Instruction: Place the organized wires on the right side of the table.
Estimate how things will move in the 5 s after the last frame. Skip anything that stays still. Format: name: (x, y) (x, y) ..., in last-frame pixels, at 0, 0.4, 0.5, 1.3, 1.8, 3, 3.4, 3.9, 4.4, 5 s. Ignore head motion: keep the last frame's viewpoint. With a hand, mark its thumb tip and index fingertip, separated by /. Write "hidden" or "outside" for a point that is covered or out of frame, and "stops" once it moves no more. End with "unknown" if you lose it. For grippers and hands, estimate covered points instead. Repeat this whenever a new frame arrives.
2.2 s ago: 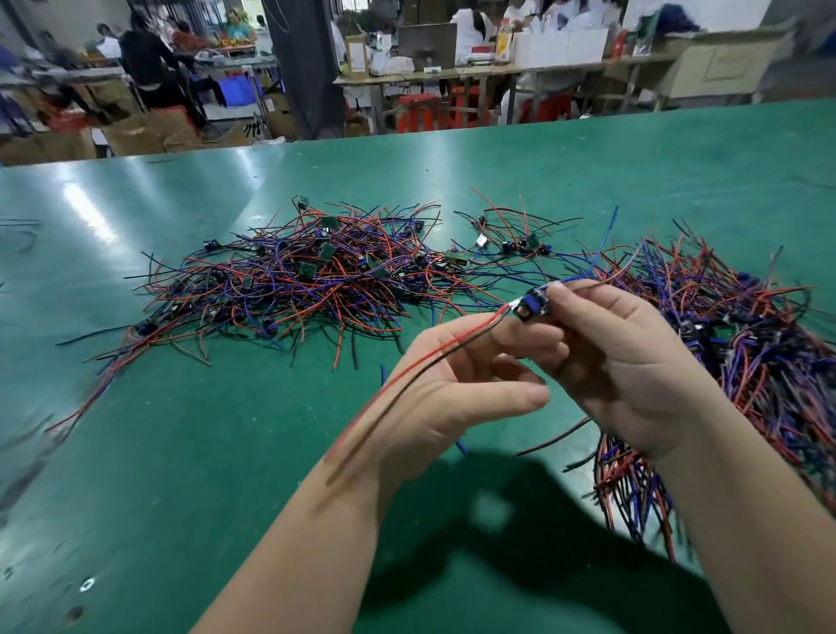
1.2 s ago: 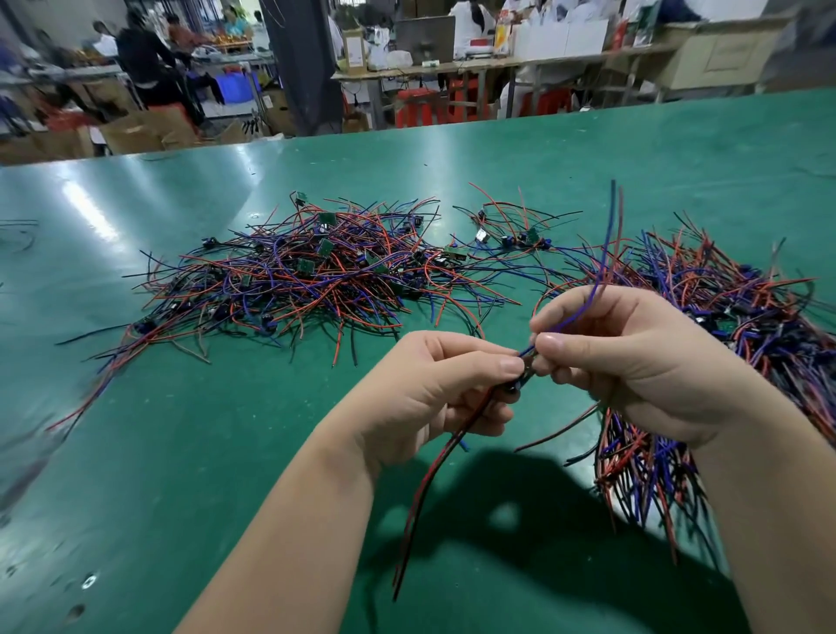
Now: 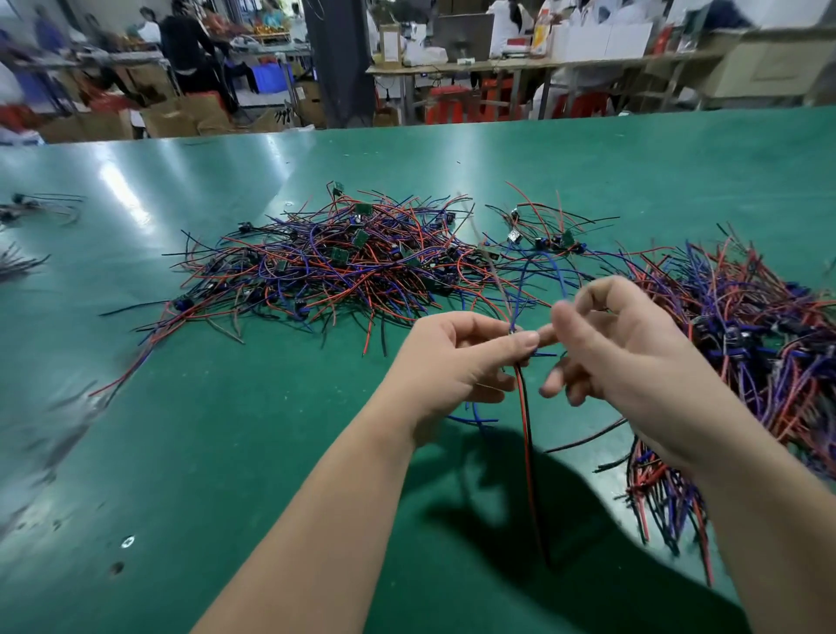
small circuit board with red, black and blue wires: (519, 350) (543, 379) (529, 355) hidden hidden hidden hidden hidden hidden hidden
small circuit board with red, black and blue wires: hidden hidden hidden hidden hidden (523, 262) (470, 281) (536, 355) (539, 397) (521, 316)
left hand: (536, 341)/(523, 339) (557, 380)/(556, 374) (540, 351)/(539, 347) (386, 344)/(374, 326) (364, 337)/(347, 345) (482, 285)/(507, 356) (490, 289)/(509, 284) (550, 351)/(544, 363) (561, 404)/(564, 387) (531, 308)/(503, 299)
right hand: (560, 306)/(557, 313) (668, 236)/(628, 253) (579, 293)/(576, 272) (746, 298)/(750, 252) (656, 287)/(650, 256) (537, 339)/(521, 313) (554, 362)/(508, 332) (545, 330)/(526, 330) (637, 272)/(643, 267) (591, 310)/(599, 288)

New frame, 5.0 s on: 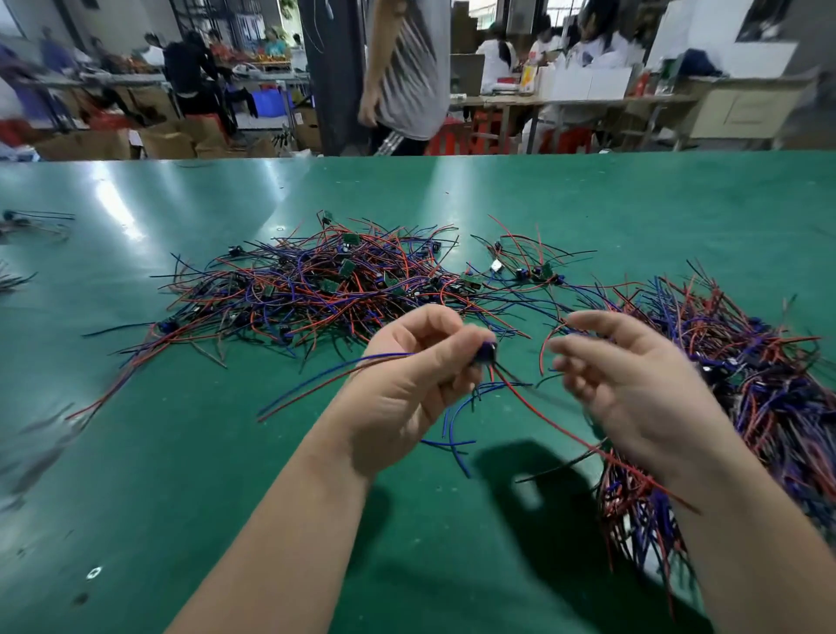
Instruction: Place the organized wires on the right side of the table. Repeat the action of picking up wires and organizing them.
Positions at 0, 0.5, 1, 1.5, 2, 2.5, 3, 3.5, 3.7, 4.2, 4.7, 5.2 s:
small circuit board with red, black and blue wires: (483, 353) (529, 338) (524, 387) (529, 483) (514, 360) hidden hidden hidden hidden hidden hidden hidden
small circuit board with red and black wires: hidden hidden hidden hidden hidden hidden hidden (337, 314) (316, 294) (499, 442) (442, 351) (431, 310)
left hand: (490, 347)/(469, 336) (531, 380)/(523, 339) (538, 394)/(526, 388) (542, 490)/(539, 475) (507, 354)/(521, 368) (352, 344)/(351, 340) (341, 342)/(347, 339) (352, 312)/(371, 294) (350, 328)/(387, 288) (494, 507)/(499, 522) (496, 401)/(487, 379) (423, 301)/(435, 284)
right hand: (557, 345)/(565, 323) (561, 333)/(544, 325) (535, 335)/(513, 345) (614, 299)/(604, 281) (507, 378)/(508, 348) (716, 348)/(719, 308) (619, 334)/(612, 311) (596, 339)/(585, 325) (590, 340)/(581, 327) (488, 421)/(459, 408) (530, 363)/(525, 344) (493, 387)/(485, 377)

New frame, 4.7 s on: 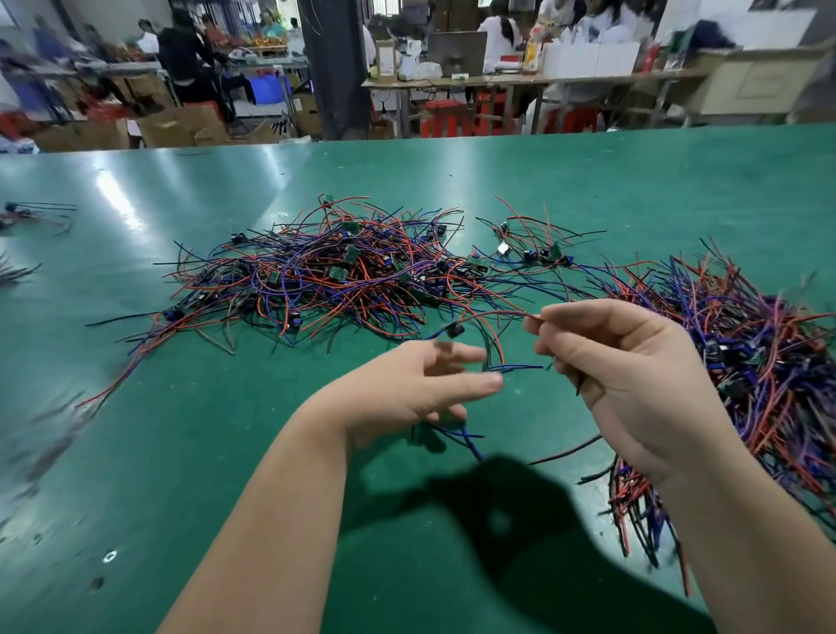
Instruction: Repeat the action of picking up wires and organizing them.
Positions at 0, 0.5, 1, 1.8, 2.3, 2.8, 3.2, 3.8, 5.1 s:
small circuit board with red and black wires: (455, 329) (441, 289) (449, 302) (547, 167) (483, 251) hidden hidden hidden hidden
small circuit board with red, black and blue wires: hidden hidden hidden hidden hidden (481, 378) (500, 302) (498, 318) (554, 419)
loose black wire: (420, 385) (420, 385) (420, 385) (420, 385) (422, 376) (419, 371) (415, 365) (405, 351) (405, 351)
left hand: (509, 380)/(498, 360) (433, 280)/(444, 263) (466, 308)/(464, 283) (387, 323)/(390, 329) (369, 334)/(377, 325) (491, 448)/(515, 435) (486, 379)/(501, 347) (486, 313)/(501, 307) (559, 439)/(558, 421)
right hand: (544, 341)/(540, 321) (505, 367)/(498, 356) (493, 368)/(489, 328) (542, 193)/(544, 158) (496, 293)/(488, 260) (490, 393)/(443, 338) (525, 333)/(505, 320) (516, 323)/(507, 363) (639, 292)/(630, 281)

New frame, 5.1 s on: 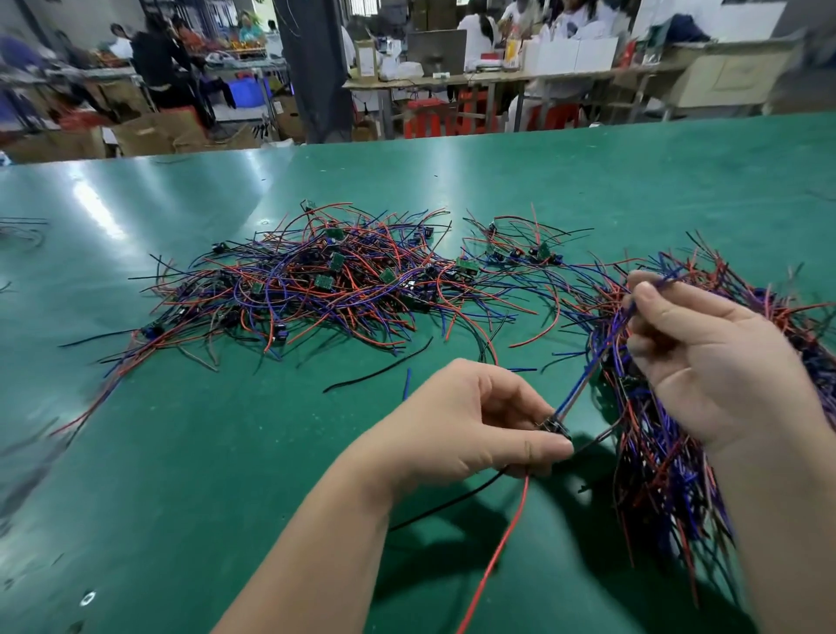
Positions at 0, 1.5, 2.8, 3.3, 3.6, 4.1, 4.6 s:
small circuit board with red, black and blue wires: (551, 430) (542, 356) (678, 285) hidden hidden hidden hidden
left hand: (557, 451)/(556, 433) (511, 371)/(533, 346) (386, 304)/(380, 325) (323, 346)/(316, 342) (291, 327)/(293, 321) (352, 300)/(358, 260) (412, 337)/(438, 322)
right hand: (633, 295)/(623, 284) (547, 327)/(541, 323) (644, 287)/(646, 255) (600, 321)/(598, 277) (573, 330)/(563, 295) (502, 369)/(489, 340) (562, 309)/(553, 305)

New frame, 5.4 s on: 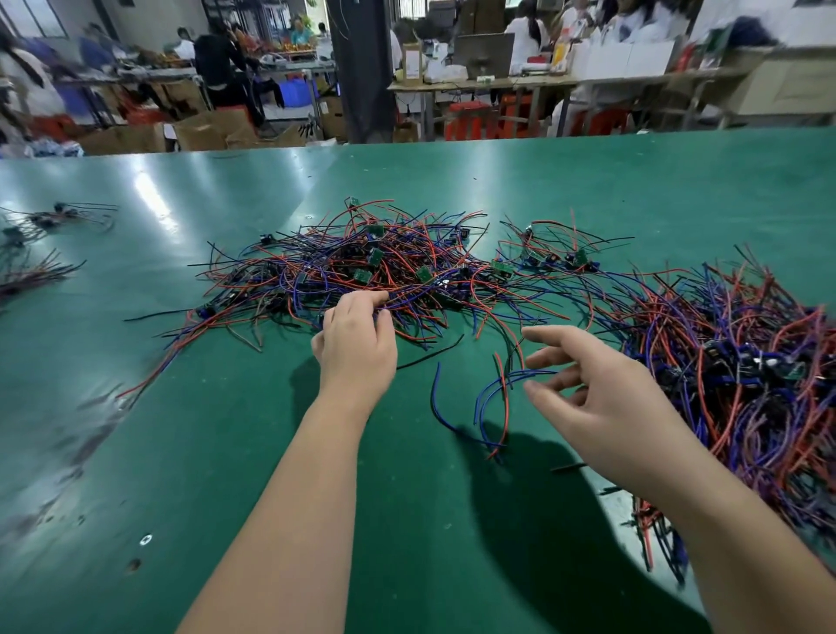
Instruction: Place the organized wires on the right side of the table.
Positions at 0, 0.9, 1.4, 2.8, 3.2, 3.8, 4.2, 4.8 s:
small circuit board with red, black and blue wires: hidden (561, 318) (586, 356) (542, 475) (548, 408) (537, 325) (579, 353) (565, 485)
left hand: (379, 306)/(386, 292) (386, 247)/(410, 232) (405, 262)/(424, 245) (560, 469)/(587, 465) (551, 399)/(562, 382) (554, 335)/(505, 342) (555, 343)/(555, 340) (572, 479)/(565, 460)
right hand: (522, 381)/(513, 330) (590, 312)/(573, 304) (574, 317)/(533, 326) (645, 296)/(669, 316) (698, 279)/(644, 292) (568, 330)/(543, 333) (588, 330)/(574, 339) (620, 306)/(625, 317)

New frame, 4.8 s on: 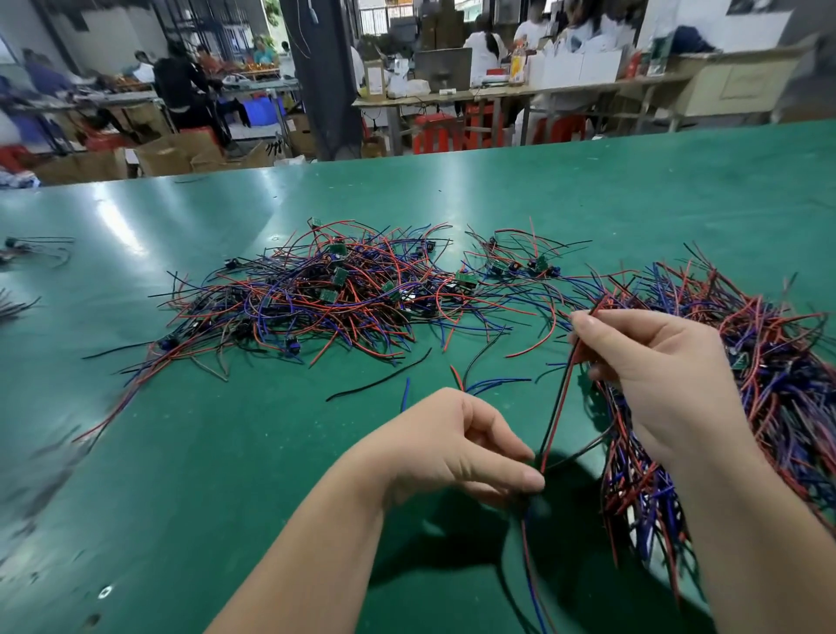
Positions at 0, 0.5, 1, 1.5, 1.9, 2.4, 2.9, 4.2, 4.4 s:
small circuit board with red, black and blue wires: (529, 494) (479, 376) (662, 297) hidden hidden hidden hidden hidden hidden
small circuit board with red, black and blue wires: hidden hidden hidden hidden (388, 295) (415, 331) (498, 354) (508, 225) (478, 271)
left hand: (537, 486)/(528, 469) (480, 367)/(473, 369) (304, 337)/(305, 323) (278, 338)/(275, 328) (375, 296)/(373, 267) (396, 295)/(356, 264) (463, 313)/(444, 302) (334, 357)/(327, 346) (335, 343)/(335, 338)
right hand: (570, 313)/(574, 324) (504, 379)/(491, 354) (661, 291)/(663, 264) (643, 302)/(636, 266) (540, 354)/(525, 337) (506, 382)/(497, 385) (487, 364)/(490, 337) (514, 237)/(534, 201) (491, 301)/(484, 270)

